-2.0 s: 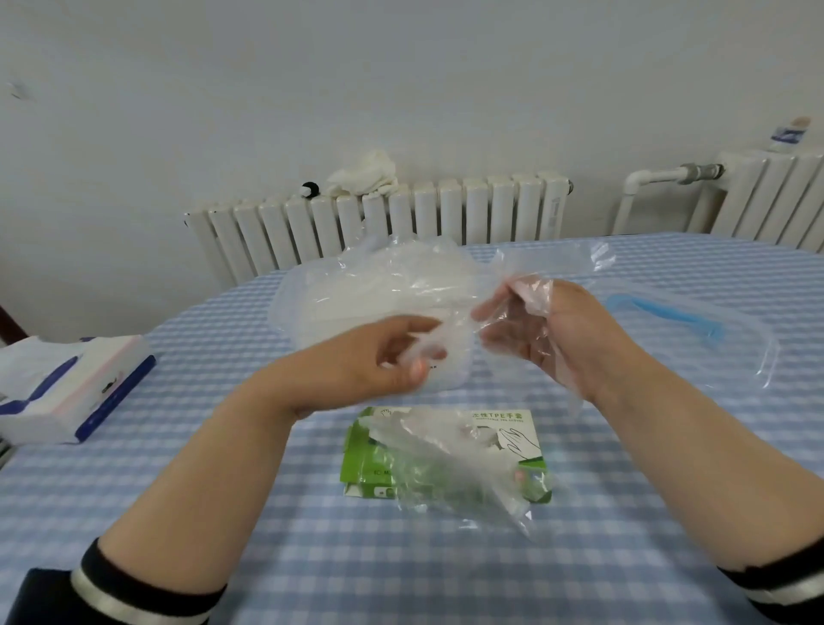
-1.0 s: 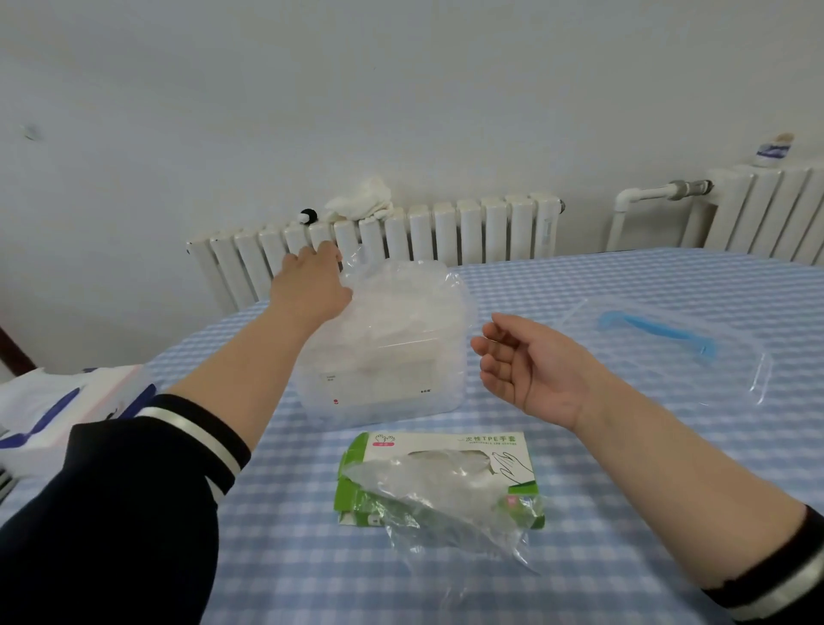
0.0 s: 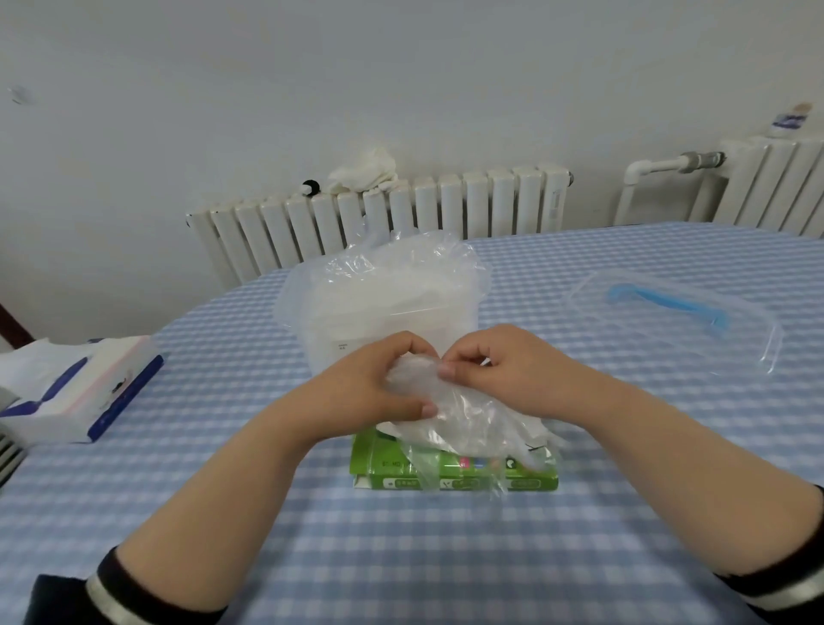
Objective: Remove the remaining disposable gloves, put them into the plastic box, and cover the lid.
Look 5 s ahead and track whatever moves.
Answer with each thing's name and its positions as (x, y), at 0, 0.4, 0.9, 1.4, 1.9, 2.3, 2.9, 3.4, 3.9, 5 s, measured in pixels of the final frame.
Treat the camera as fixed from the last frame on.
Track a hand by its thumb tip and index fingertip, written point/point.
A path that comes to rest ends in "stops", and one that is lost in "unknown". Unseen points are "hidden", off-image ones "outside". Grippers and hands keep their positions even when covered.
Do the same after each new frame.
clear disposable glove: (463, 410) (475, 390) (479, 330) (484, 276) (401, 263) (434, 261) hidden hidden hidden hidden
clear disposable glove: hidden hidden (429, 419) (429, 419) (429, 419) (429, 419) (441, 397) (468, 327) (470, 265) (417, 264)
clear disposable glove: (463, 428) (440, 429) (422, 438) (422, 438) (422, 438) (422, 438) (433, 428) (444, 438) (440, 447) (448, 450)
left hand: (445, 408)/(444, 362) (442, 403)/(434, 361) (408, 296)/(418, 278) (443, 227)/(447, 219) (351, 261)/(340, 250) (402, 255)/(405, 255) (440, 383)/(442, 346) (422, 419)/(448, 372) (419, 238)/(426, 232) (359, 251)/(380, 238)
right hand: (431, 371)/(435, 387) (452, 333)/(461, 347) (476, 295)/(495, 286) (504, 263)/(519, 237) (502, 272)/(506, 260) (440, 345)/(435, 337) (436, 345)/(441, 361) (503, 258)/(498, 315) (521, 248)/(501, 301) (401, 420)/(415, 384)

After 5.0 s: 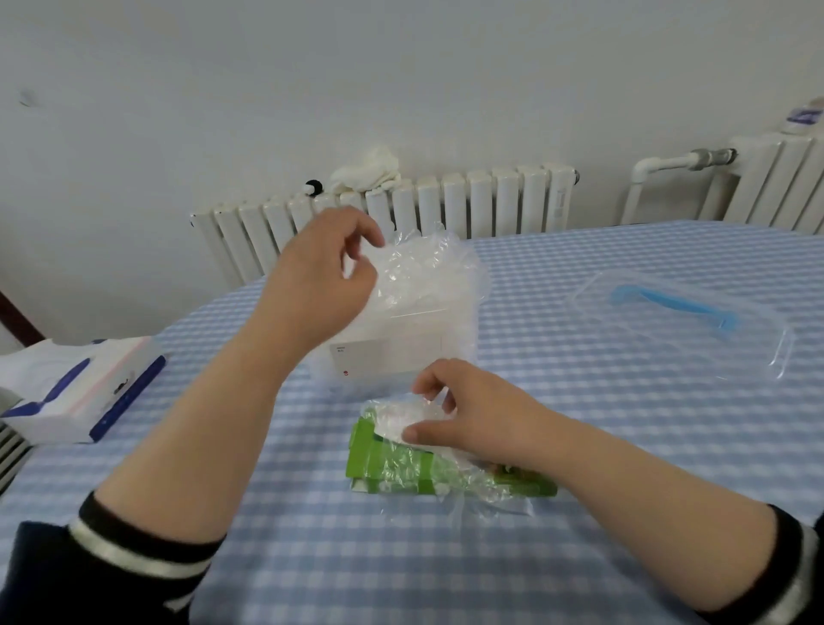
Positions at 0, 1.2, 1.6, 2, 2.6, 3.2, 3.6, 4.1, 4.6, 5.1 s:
clear disposable glove: (444, 457) (448, 359) (432, 331) (397, 257) (361, 263) (380, 283) (390, 299) (391, 302) hidden hidden
left hand: (355, 255)/(377, 242) (383, 267)/(387, 315) (371, 257)/(347, 314) (348, 216)/(326, 255) (310, 236)/(307, 245) (365, 322)/(389, 283) (380, 336)/(388, 317) (369, 336)/(388, 306) (378, 248)/(382, 253) (603, 278)/(577, 279)
right hand: (398, 426)/(412, 389) (440, 322)/(421, 343) (460, 309)/(459, 315) (456, 244)/(460, 222) (410, 268)/(417, 241) (408, 306)/(374, 247) (415, 326)/(399, 310) (412, 302)/(399, 284) (531, 288)/(558, 270) (686, 322)/(753, 315)

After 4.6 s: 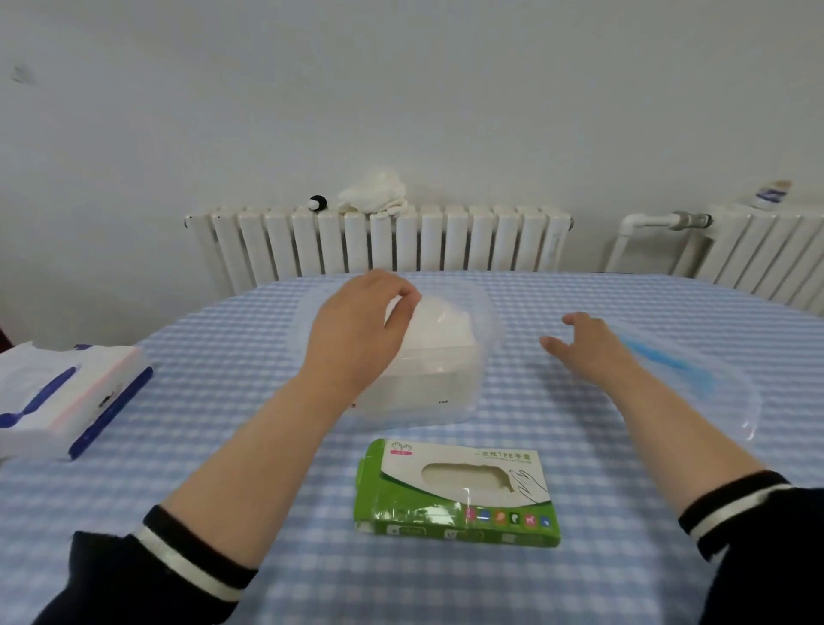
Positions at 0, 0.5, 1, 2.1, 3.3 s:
clear plastic lid with blue handle: (669, 374) (664, 372) (651, 366) (393, 298) (400, 298)
left hand: (409, 291)/(410, 294) (611, 337)/(582, 332) (591, 324)/(549, 332) (313, 307)/(316, 306) (314, 305)/(298, 289)
right hand: (538, 335)/(562, 318) (676, 381)/(734, 381) (679, 380)/(732, 364) (435, 307)/(445, 287) (461, 266)/(458, 256)

